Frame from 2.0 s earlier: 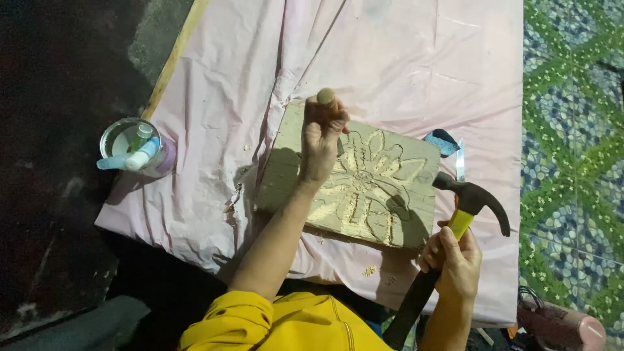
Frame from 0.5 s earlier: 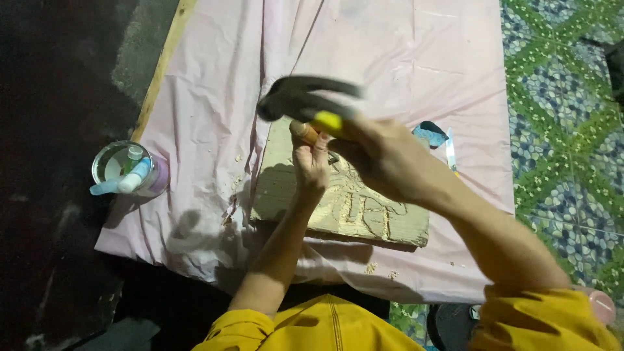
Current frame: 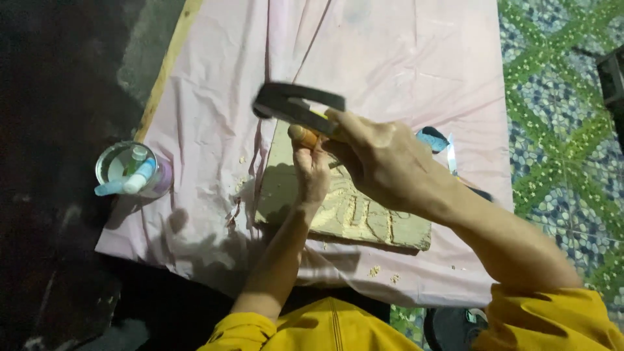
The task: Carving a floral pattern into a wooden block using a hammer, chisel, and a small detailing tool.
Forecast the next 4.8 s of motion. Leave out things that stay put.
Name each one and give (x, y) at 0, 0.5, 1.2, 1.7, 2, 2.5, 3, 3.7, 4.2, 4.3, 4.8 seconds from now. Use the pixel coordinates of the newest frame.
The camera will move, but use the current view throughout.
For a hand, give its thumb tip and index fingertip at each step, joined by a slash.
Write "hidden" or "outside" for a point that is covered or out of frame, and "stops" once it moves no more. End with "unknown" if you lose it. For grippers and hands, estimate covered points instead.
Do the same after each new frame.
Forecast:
claw hammer with yellow and black handle: (346, 135) (349, 133) (355, 132) (343, 140) (336, 145) (338, 150) (385, 153) (424, 162) (427, 160) (427, 163) (444, 182)
wood-handled chisel: (315, 143) (306, 147) (315, 145) (312, 145) (309, 146) (297, 150) (308, 148) (312, 147) (313, 150) (313, 149) (323, 145)
left hand: (326, 136)/(325, 131) (310, 136)/(305, 135) (320, 135)/(318, 136) (322, 138)/(315, 131) (314, 139)/(308, 130) (297, 149)/(299, 148) (310, 134)/(302, 137) (310, 132)/(305, 137) (309, 135)/(303, 138) (310, 133)/(304, 136) (325, 133)/(322, 137)
right hand: (341, 140)/(328, 127) (338, 143)/(327, 132) (340, 145)/(341, 137) (336, 152)/(324, 134) (322, 149)/(312, 129) (321, 157)/(314, 143) (368, 153)/(367, 143) (404, 155)/(400, 137) (410, 153)/(405, 136) (411, 155)/(405, 137) (431, 169)/(424, 157)

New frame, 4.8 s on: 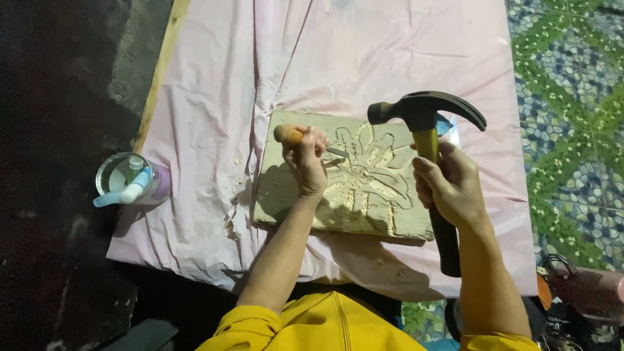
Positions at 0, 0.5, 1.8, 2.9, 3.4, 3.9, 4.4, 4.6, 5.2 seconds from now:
claw hammer with yellow and black handle: (433, 171) (433, 176) (450, 196) (470, 166) (481, 136) (475, 140) stops
wood-handled chisel: (310, 141) (316, 142) (328, 131) (317, 116) (293, 145) (282, 144) stops
small blue sandpaper piece: (444, 125) (444, 125) (444, 125) (444, 125) (444, 125) (419, 119) (325, 146) (329, 149) (325, 141)
left hand: (311, 128)/(309, 133) (327, 130)/(325, 135) (346, 122)/(343, 130) (331, 119)/(323, 109) (332, 143)/(320, 131) (323, 137)/(309, 127) stops
right hand: (420, 158)/(414, 146) (422, 165)/(416, 155) (441, 185)/(437, 173) (461, 155)/(456, 154) (465, 118)/(470, 115) (442, 133)/(430, 120) (351, 157)/(339, 148) (351, 161)/(339, 157) (349, 152)/(341, 152)

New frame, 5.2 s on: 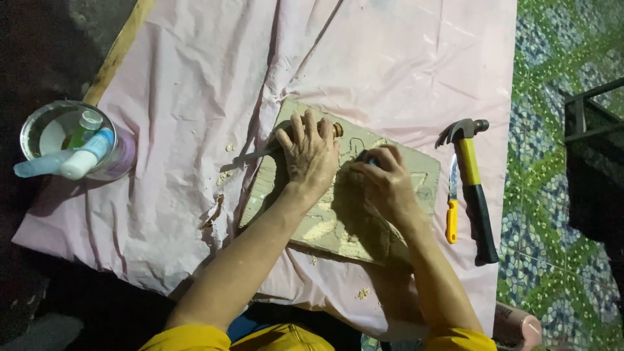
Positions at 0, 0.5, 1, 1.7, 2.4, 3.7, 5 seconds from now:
wood-handled chisel: (289, 145) (286, 145) (287, 145) (289, 144) (295, 146) (296, 148) (302, 155)
small blue sandpaper piece: (369, 162) (361, 161) (368, 161) (368, 158) (389, 171) (381, 167) (378, 185)
left hand: (337, 146)/(324, 126) (338, 146)/(323, 127) (338, 147)/(324, 128) (338, 147)/(324, 128) (338, 148)/(324, 133) (335, 148)/(323, 132) (343, 153)/(345, 148)
right hand: (363, 170)/(355, 168) (360, 177)/(351, 173) (365, 173)/(360, 173) (360, 170)/(356, 171) (374, 180)/(367, 179) (370, 177)/(362, 178) (380, 190)/(376, 187)

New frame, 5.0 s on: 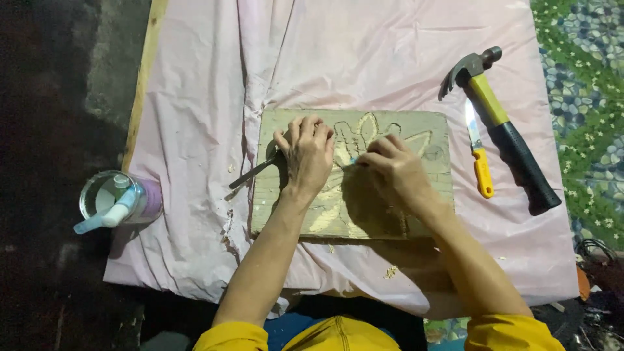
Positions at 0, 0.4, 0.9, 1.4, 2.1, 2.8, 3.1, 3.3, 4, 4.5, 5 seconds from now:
small blue sandpaper piece: (356, 162) (418, 144) (416, 144) (405, 145) (397, 146) (409, 149) stops
yellow-handled knife: (478, 149) (478, 149) (478, 149) (478, 149) (478, 149) (476, 149) (446, 173) (410, 194) (430, 165) (436, 155) (441, 151)
left hand: (331, 140)/(329, 136) (345, 138)/(344, 137) (358, 151)/(357, 148) (354, 144)/(352, 143) (349, 140)/(347, 140) (339, 133)/(338, 133) (356, 145)/(353, 138) (380, 161)/(376, 153) (370, 147)/(370, 148) (330, 142)/(322, 132) (331, 143)/(322, 133)
right hand: (371, 165)/(364, 164) (413, 152)/(406, 143) (413, 149)/(408, 137) (411, 158)/(402, 160) (405, 153)/(397, 151) (471, 158)/(485, 145) (444, 184)/(445, 165) (414, 205)/(411, 186) (419, 164)/(413, 150) (390, 167)/(388, 161) (390, 168)/(392, 165)

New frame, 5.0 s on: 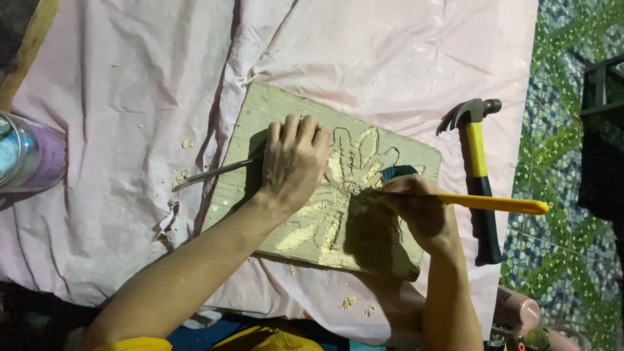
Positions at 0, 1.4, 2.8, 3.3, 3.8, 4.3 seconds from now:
yellow-handled knife: (444, 199) (426, 202) (424, 205) (423, 198) (434, 190) (421, 189)
right hand: (382, 197)/(384, 194) (374, 192)/(371, 189) (364, 198)/(364, 196) (372, 185)/(368, 183) (371, 184)/(368, 183) (361, 191)/(358, 188)

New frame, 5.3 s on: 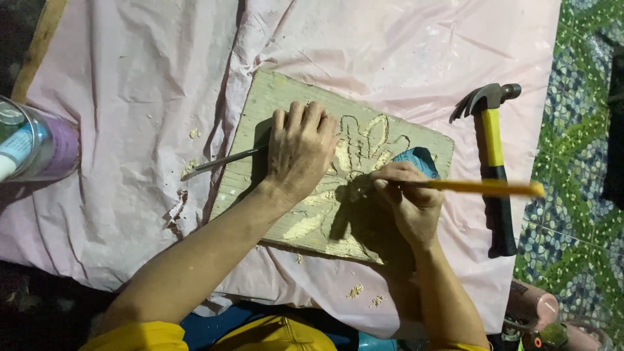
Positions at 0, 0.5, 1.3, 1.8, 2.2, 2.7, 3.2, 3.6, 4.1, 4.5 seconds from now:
yellow-handled knife: (441, 185) (440, 179) (434, 186) (438, 205) (437, 204) (441, 219) (422, 235) (432, 227) (435, 217) (423, 223)
right hand: (377, 182)/(375, 177) (380, 180)/(376, 179) (369, 183)/(367, 180) (379, 179)/(376, 175) (379, 192)/(380, 187) (382, 200)/(379, 198) (370, 209)/(364, 206) (372, 210)/(364, 210) (381, 198)/(370, 196) (371, 202)/(364, 199)

